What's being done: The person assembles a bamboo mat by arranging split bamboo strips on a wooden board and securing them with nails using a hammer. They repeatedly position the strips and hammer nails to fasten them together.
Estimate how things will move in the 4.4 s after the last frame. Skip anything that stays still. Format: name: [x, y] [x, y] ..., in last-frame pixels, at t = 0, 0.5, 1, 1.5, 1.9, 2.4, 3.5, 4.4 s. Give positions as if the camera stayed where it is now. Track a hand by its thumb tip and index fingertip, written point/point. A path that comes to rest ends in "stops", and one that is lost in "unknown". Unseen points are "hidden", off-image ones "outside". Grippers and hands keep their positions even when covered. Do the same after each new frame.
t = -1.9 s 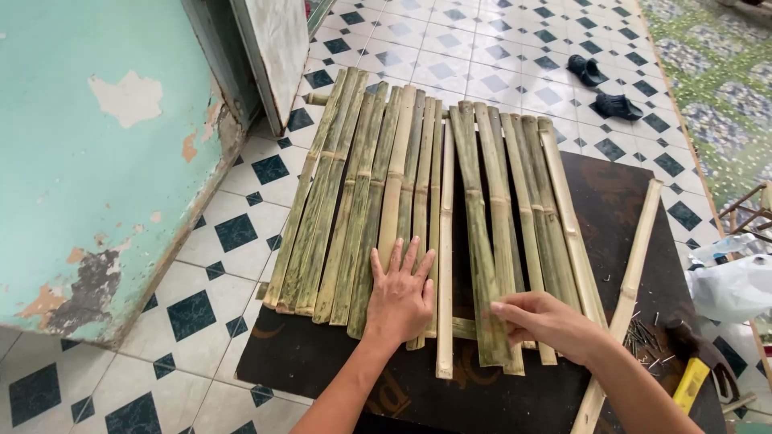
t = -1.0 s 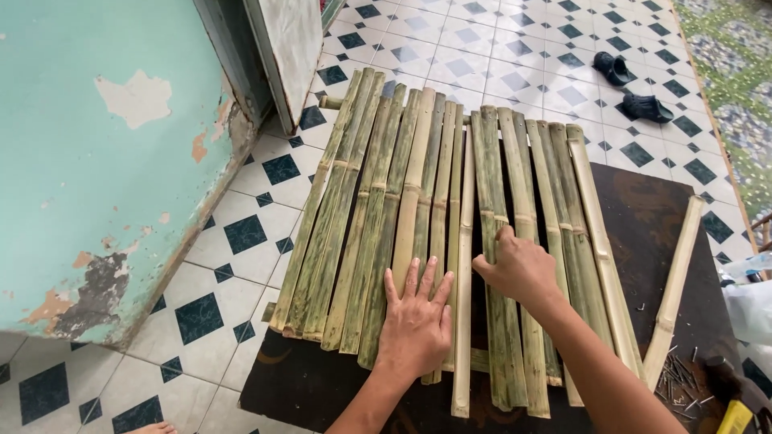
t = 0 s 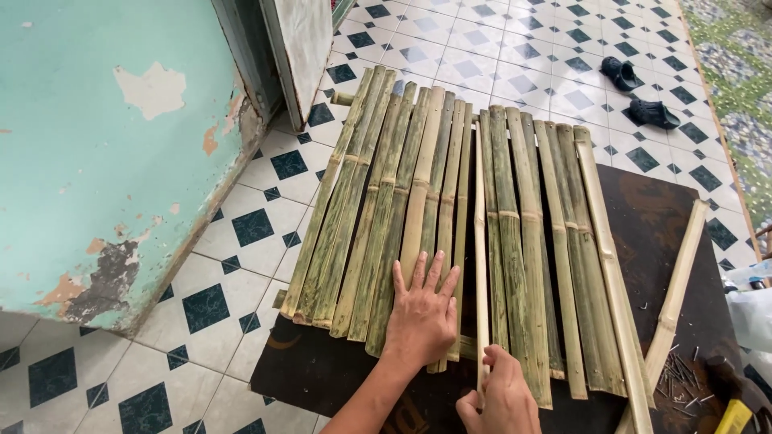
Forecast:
narrow green bamboo strip: [493, 244] [493, 244] [493, 244] [493, 244] [494, 241] [484, 244] [484, 244] [478, 247]
thin bamboo strip with pale underside: [480, 253] [479, 250] [468, 257] [438, 225] stops
left hand: [456, 304]/[459, 267] [457, 306]/[460, 268] [452, 307]/[452, 268] [423, 298]/[420, 267] [444, 316]/[433, 279] [445, 326]/[439, 286] [435, 326]/[435, 289] [496, 388]/[465, 319]
right hand: [478, 398]/[489, 353] [480, 382]/[483, 364] [446, 400]/[453, 368] [457, 350]/[472, 324] [490, 376]/[484, 348] [503, 389]/[528, 359] [493, 370]/[506, 346] [492, 353]/[477, 352]

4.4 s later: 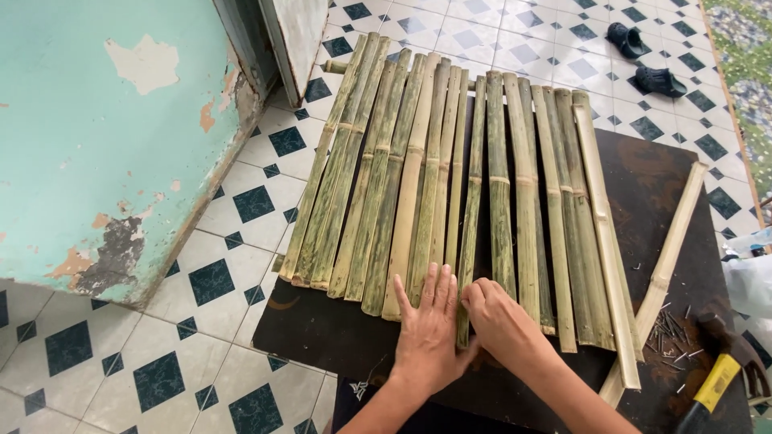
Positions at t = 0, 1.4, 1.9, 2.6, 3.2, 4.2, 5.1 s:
claw hammer with yellow and black handle: [718, 382] [718, 382] [718, 382] [718, 382] [718, 382] [718, 382] [747, 396]
left hand: [487, 338]/[457, 274] [498, 369]/[478, 318] [487, 392]/[488, 370] [456, 389]/[464, 385] [467, 384]/[471, 368] [533, 344]/[515, 288] [536, 383]/[535, 337]
right hand: [485, 309]/[470, 308] [580, 319]/[575, 298] [472, 354]/[482, 331] [494, 334]/[513, 304] [488, 337]/[507, 313] [663, 369]/[696, 365] [718, 389]/[731, 391]

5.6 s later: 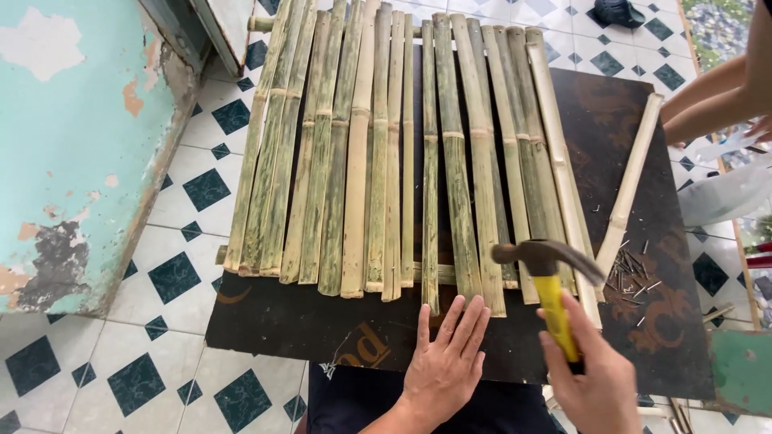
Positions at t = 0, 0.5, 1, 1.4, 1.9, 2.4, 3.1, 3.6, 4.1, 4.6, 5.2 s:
claw hammer with yellow and black handle: [555, 316] [498, 312] [500, 317] [505, 306] [484, 299] [499, 331] [503, 340] [617, 321] [672, 328] [765, 291] [750, 249]
left hand: [484, 352]/[488, 309] [480, 347]/[485, 304] [489, 312]/[457, 265] [487, 338]/[477, 300] [488, 337]/[473, 300] [490, 348]/[470, 304] [499, 343]/[470, 309] [423, 342]/[416, 327] [430, 260]/[421, 222] [323, 157]/[269, 138] [271, 171]/[238, 184]
right hand: [544, 344]/[560, 292] [520, 344]/[523, 304] [524, 346]/[529, 303] [525, 343]/[540, 301] [514, 329]/[526, 287] [531, 332]/[555, 295] [523, 339]/[545, 298] [611, 332]/[644, 313] [648, 346]/[672, 351] [700, 320]/[700, 341] [689, 277]/[696, 289]

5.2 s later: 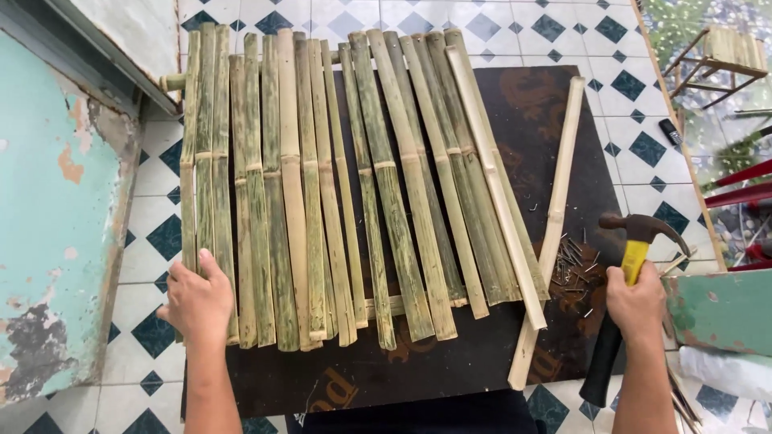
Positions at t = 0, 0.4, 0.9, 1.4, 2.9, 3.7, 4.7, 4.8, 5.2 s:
claw hammer with yellow and black handle: [628, 277] [547, 272] [557, 281] [563, 281] [529, 312] [450, 347] [448, 353] [447, 351] [414, 338]
bamboo slat mat: [335, 187] [335, 186] [334, 185] [326, 189] [304, 212] stops
left hand: [202, 252]/[176, 265] [181, 257]/[187, 274] [165, 255]/[186, 281] [156, 254]/[178, 292] [427, 390]/[419, 353] [409, 378]/[397, 340] [423, 383]/[398, 341] [422, 385]/[395, 341] [388, 405]/[386, 387]
right hand: [615, 271]/[624, 279] [530, 259]/[535, 248] [542, 273]/[537, 263] [532, 276]/[553, 274] [510, 311]/[521, 323] [442, 358]/[441, 325] [439, 361]/[439, 329] [439, 357]/[440, 340] [385, 346]/[402, 338]

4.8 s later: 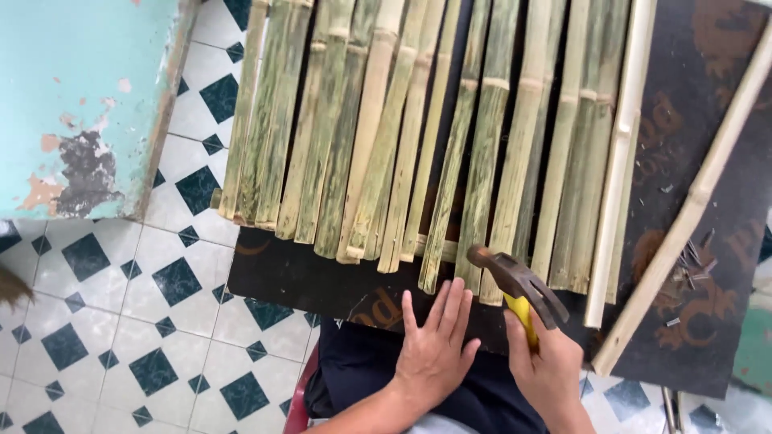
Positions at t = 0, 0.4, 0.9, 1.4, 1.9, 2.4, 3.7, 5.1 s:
claw hammer with yellow and black handle: [522, 318] [495, 295] [494, 301] [538, 315] [584, 243] [539, 137] [530, 15] [583, 130]
wide green bamboo strip: [489, 123] [489, 123] [495, 117] [508, 102] [479, 64] [471, 48] [508, 71] [578, 131]
left hand: [479, 340]/[470, 290] [455, 356]/[457, 338] [441, 317]/[436, 288] [436, 286]/[455, 266] [466, 257]/[457, 230] [449, 210]/[441, 190] [507, 244]/[487, 242] unknown
right hand: [512, 321]/[517, 304] [460, 293]/[478, 290] [481, 300]/[489, 299] [497, 313]/[516, 280] [555, 275]/[557, 236] [530, 163]/[545, 94] [543, 76]/[540, 38] [571, 219]/[579, 186]

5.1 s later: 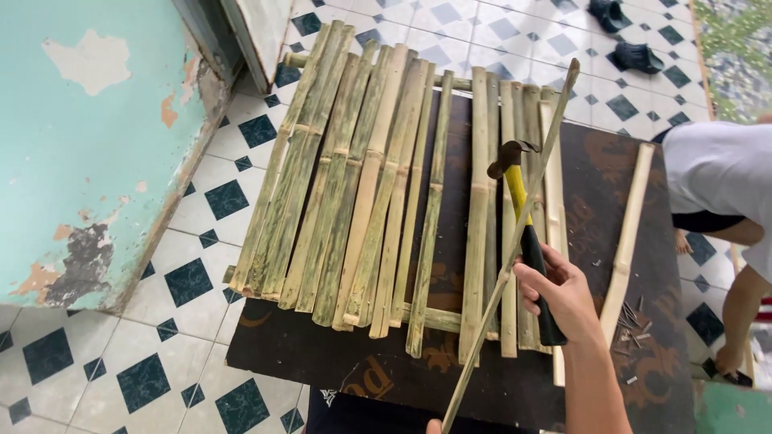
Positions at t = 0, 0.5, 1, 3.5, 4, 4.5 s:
claw hammer with yellow and black handle: [520, 207] [613, 279] outside hidden hidden hidden
wide green bamboo strip: [525, 217] [632, 309] outside hidden hidden hidden
narrow green bamboo strip: [433, 207] [433, 207] [433, 207] [435, 209] [437, 206] [439, 193]
right hand: [523, 271]/[525, 247] [621, 348]/[599, 311] [769, 418]/[769, 394] unknown

